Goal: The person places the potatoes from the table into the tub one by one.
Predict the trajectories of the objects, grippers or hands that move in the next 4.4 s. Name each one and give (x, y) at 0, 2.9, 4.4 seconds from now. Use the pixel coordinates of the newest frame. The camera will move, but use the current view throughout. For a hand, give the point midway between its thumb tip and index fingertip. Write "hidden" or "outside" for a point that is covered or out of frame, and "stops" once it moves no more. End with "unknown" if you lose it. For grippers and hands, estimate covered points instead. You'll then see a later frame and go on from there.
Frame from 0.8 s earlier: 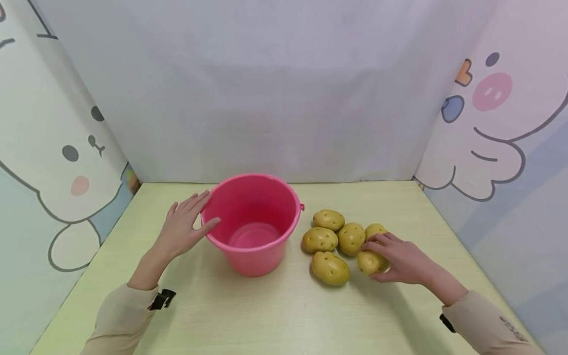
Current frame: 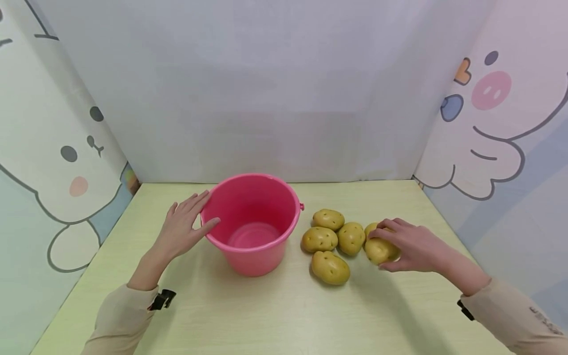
yellow potato: (382, 248) (360, 190) (298, 177)
right hand: (378, 257) (354, 195) (290, 182)

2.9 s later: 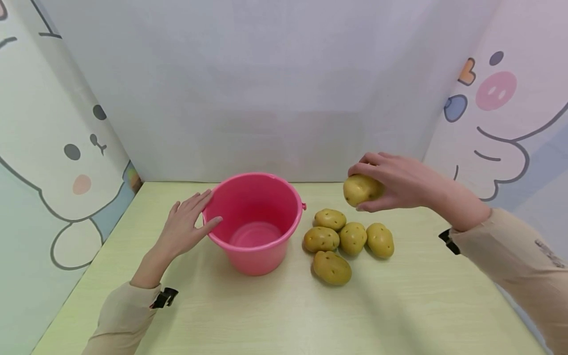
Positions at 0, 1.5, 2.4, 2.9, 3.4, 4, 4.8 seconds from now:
yellow potato: (363, 190) (301, 177) (265, 172) (255, 180) (250, 186) (271, 234) (271, 234)
right hand: (357, 196) (293, 182) (254, 175) (242, 182) (236, 189) (238, 193) (259, 184)

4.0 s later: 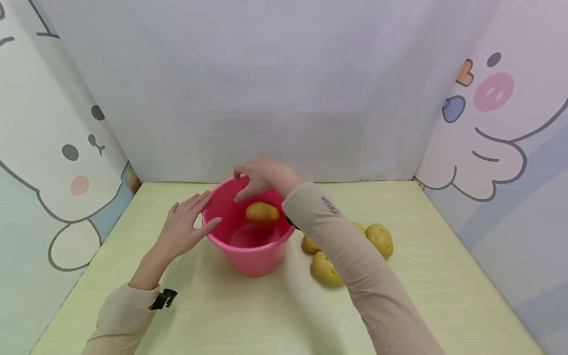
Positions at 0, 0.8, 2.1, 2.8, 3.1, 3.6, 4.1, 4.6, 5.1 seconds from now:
right hand: (236, 193) (257, 184) (309, 211) (323, 244) (324, 257) (323, 268) (322, 274) stops

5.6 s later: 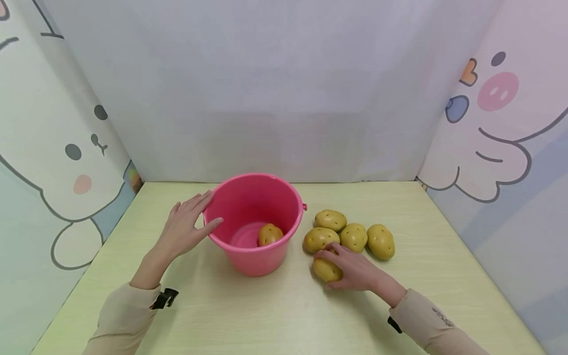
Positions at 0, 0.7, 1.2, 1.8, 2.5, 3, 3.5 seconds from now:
yellow potato: (330, 268) (335, 255) (341, 241) (349, 224) (350, 205) (345, 189) (327, 180)
right hand: (322, 275) (328, 260) (334, 247) (342, 230) (342, 210) (336, 193) (318, 185)

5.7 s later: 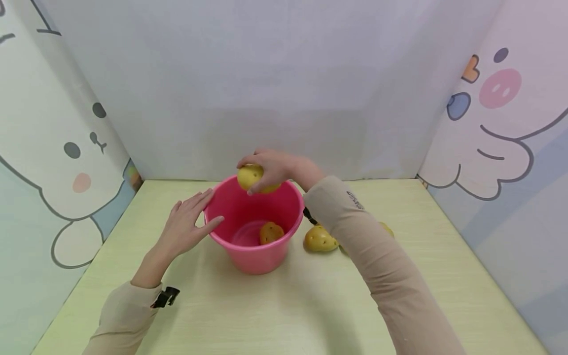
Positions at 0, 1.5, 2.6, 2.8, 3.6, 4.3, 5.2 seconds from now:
yellow potato: (257, 178) (243, 234) stops
right hand: (243, 182) (250, 187) (291, 190) (300, 194) (322, 207) (324, 227) (315, 241)

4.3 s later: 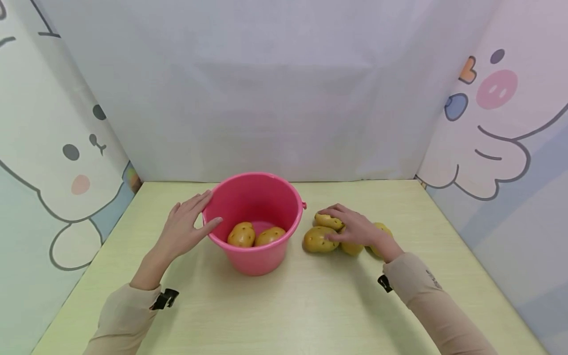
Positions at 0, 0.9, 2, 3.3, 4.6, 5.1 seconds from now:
yellow potato: (321, 240) (318, 240) (318, 240) (329, 238) (356, 231) (367, 221)
right hand: (323, 228) (314, 241) (313, 246) (325, 243) (356, 237) (366, 228)

